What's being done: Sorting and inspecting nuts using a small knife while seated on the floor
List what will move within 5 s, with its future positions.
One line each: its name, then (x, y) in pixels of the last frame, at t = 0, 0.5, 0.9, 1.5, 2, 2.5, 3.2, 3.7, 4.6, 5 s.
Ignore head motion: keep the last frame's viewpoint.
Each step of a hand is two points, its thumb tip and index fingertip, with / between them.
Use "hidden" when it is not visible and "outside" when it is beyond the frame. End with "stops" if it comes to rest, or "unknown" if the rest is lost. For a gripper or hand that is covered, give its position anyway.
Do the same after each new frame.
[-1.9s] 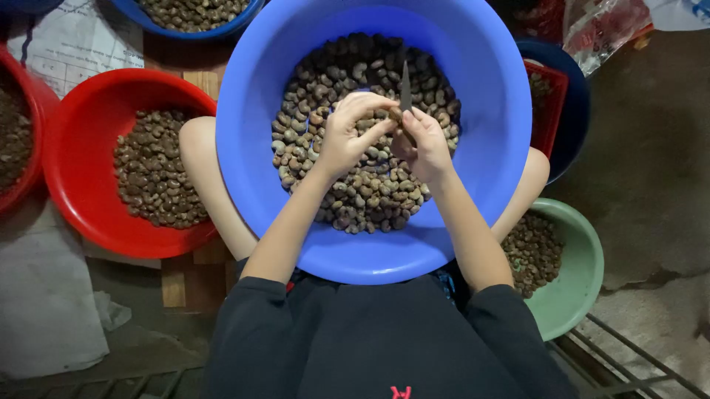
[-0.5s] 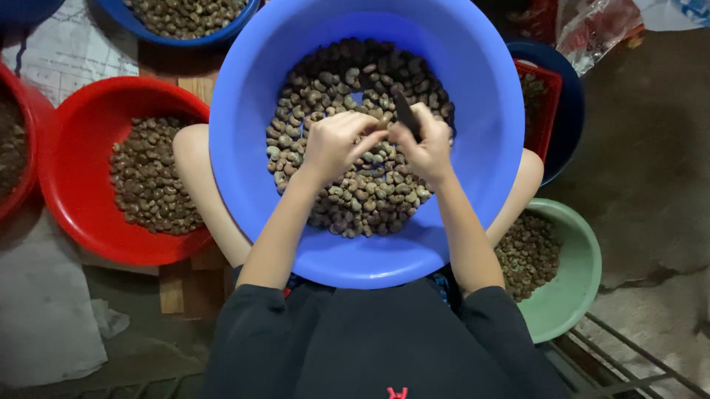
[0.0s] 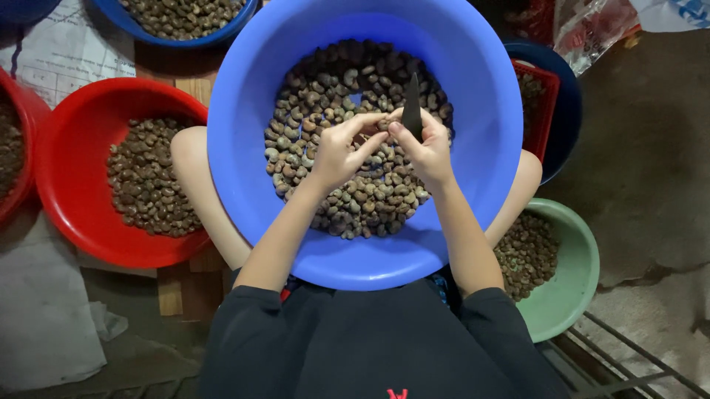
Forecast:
small dark knife: (412, 109) (388, 118) (404, 99) (400, 109) (425, 74) (571, 105) (414, 88) (408, 87) (421, 101) (399, 98)
brownish cashew nut: (385, 123) (366, 101) (386, 122) (371, 104) hidden hidden hidden hidden hidden hidden
pale cashew nut: hidden hidden hidden hidden hidden hidden (386, 98) (375, 99) (398, 120) (377, 102)
left hand: (388, 134)/(388, 116) (364, 112)/(363, 100) (385, 134)/(385, 116) (365, 112)/(372, 104) (384, 124)/(384, 113) (383, 128)/(362, 123) (381, 110)/(382, 100) (375, 106)/(376, 98) (385, 124)/(399, 125) (369, 109)/(379, 110)
right hand: (394, 123)/(392, 120) (394, 118)/(393, 118) (390, 122)/(392, 118) (404, 112)/(406, 104) (423, 89)/(418, 97) (548, 84)/(592, 93) (414, 100)/(410, 103) (416, 102)/(416, 101) (405, 118)/(402, 111) (410, 113)/(408, 112)

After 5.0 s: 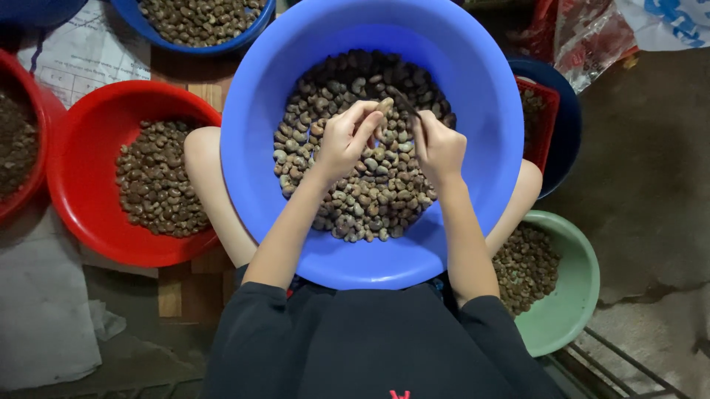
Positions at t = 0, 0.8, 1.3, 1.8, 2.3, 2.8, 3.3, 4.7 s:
small dark knife: (405, 104) (415, 106) (418, 100) (403, 122) (410, 91) (499, 109) (483, 100) (404, 120)
pale cashew nut: (385, 106) (393, 125) (395, 129) (376, 118) (397, 126) hidden hidden hidden
left hand: (377, 113)/(387, 115) (393, 137)/(390, 120) (401, 139)/(401, 117) (377, 125)/(374, 117) (392, 134)/(392, 125) (397, 143)/(370, 142) (377, 152)/(372, 151) (374, 115)/(386, 107)
right hand: (415, 119)/(413, 119) (403, 127)/(403, 131) (409, 123)/(402, 125) (407, 128)/(409, 124) (409, 112)/(403, 115) (475, 100)/(486, 91) (459, 101)/(465, 101) (408, 128)/(406, 126)

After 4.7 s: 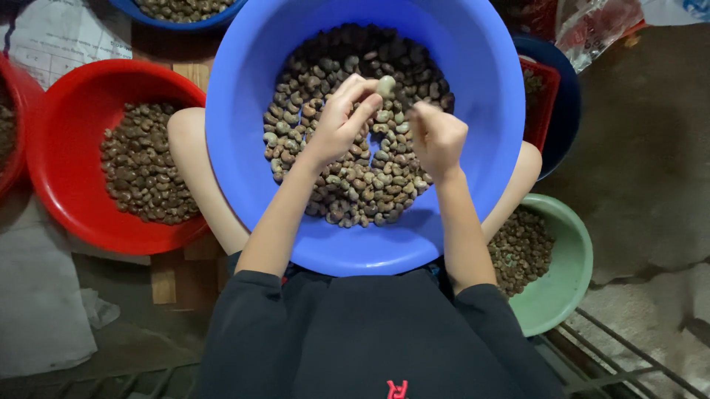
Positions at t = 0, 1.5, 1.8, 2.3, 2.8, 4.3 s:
small dark knife: (406, 102) (413, 84) (409, 86) (395, 106) (411, 97) (420, 90)
pale cashew nut: (385, 85) (392, 97) (395, 118) (381, 98) (384, 100) (393, 96)
left hand: (376, 95)/(388, 88) (387, 113)/(393, 94) (400, 130)/(401, 111) (380, 108)/(390, 101) (383, 115)/(385, 100) (390, 110)/(381, 100)
right hand: (411, 111)/(409, 108) (421, 101)/(421, 105) (403, 105)/(393, 109) (392, 109)/(383, 110) (409, 101)/(408, 103) (403, 102)/(404, 96)

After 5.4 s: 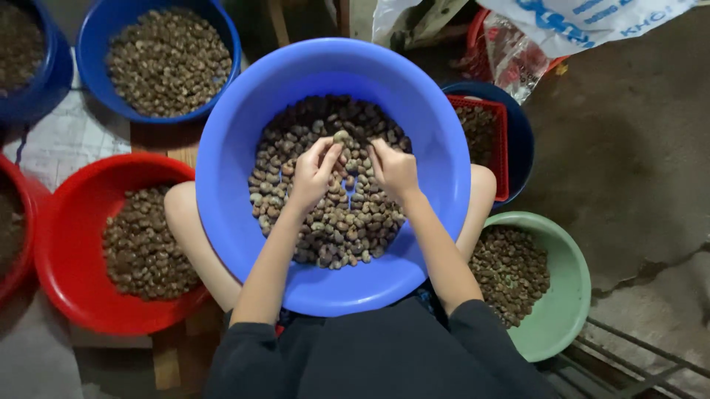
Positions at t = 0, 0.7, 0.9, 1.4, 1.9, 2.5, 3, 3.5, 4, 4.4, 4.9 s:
small dark knife: (365, 142) (369, 136) (368, 134) (351, 152) (366, 133) (360, 145) (399, 138) (478, 80) (470, 91) (468, 100) (462, 98)
pale cashew nut: (341, 137) (352, 152) (350, 150) (331, 143) (349, 153) (336, 144) (362, 151) hidden hidden hidden hidden
left hand: (334, 148)/(343, 146) (351, 161)/(353, 149) (350, 161)/(350, 148) (331, 153)/(333, 143) (350, 163)/(349, 152) (335, 153)/(339, 149) (357, 165)/(349, 151) (349, 167)/(332, 151) (338, 252)/(360, 244) (358, 150)/(360, 125) (393, 159)/(398, 137)
right hand: (368, 150)/(370, 149) (360, 146)/(358, 153) (357, 144)/(357, 152) (356, 155)/(361, 161) (354, 152)/(353, 150) (364, 148)/(365, 153) (376, 144)/(380, 144) (454, 84)/(457, 82) (455, 92)/(457, 91) (455, 92)/(465, 76) (453, 95)/(456, 92)

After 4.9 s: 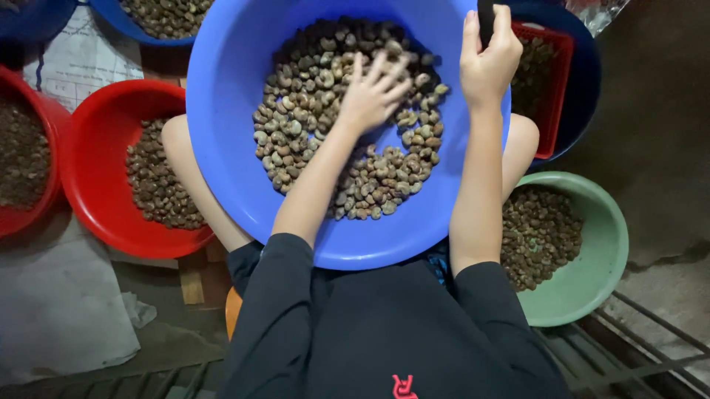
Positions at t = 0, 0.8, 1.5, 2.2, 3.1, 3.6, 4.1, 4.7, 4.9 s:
small dark knife: (486, 19) (395, 40) (369, 75) (354, 59) (353, 68) (361, 61) (347, 88) (378, 60) (433, 48)
pale cashew nut: hidden (355, 77) (353, 96) (339, 80) (318, 73) (341, 88) (329, 81) (358, 87) (395, 70)
left hand: (404, 100)/(413, 73) (357, 88)/(355, 70) (339, 96)/(356, 112) (336, 91)/(344, 92) (313, 84)/(314, 65) (347, 98)/(346, 86) (330, 93)/(330, 83) (353, 102)/(350, 96) (355, 120)/(330, 114)
right hand: (474, 15)/(478, 10) (382, 58)/(384, 61) (357, 98)/(363, 99) (357, 73)/(361, 82) (360, 76)/(368, 81) (358, 87)/(352, 93) (357, 98)/(358, 92) (357, 97)/(361, 74) (403, 62)/(404, 55)

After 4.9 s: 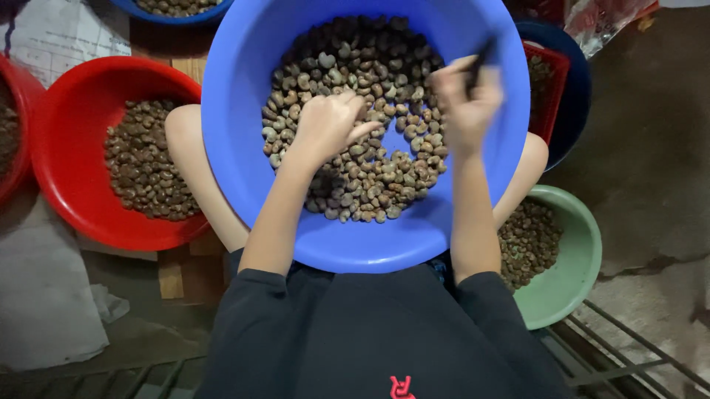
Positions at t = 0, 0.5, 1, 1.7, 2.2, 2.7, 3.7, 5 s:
small dark knife: (479, 64) (557, 68) (391, 71) (393, 76) (428, 68) (392, 92) (398, 75) (521, 47)
pale cashew nut: hidden hidden (365, 66) (371, 74) (397, 100) (383, 85) (373, 92) hidden
left hand: (378, 123)/(353, 115) (346, 117)/(342, 129) (360, 80)/(362, 61) (365, 86)/(367, 71) (392, 115)/(390, 104) (377, 99)/(387, 91) (371, 101)/(377, 88) (366, 130)/(367, 114)
right hand: (446, 74)/(447, 67) (531, 56)/(553, 47) (401, 91)/(408, 96) (406, 91)/(411, 101) (407, 91)/(403, 91) (400, 98)/(397, 98) (387, 96)/(383, 92) (506, 47)/(520, 41)

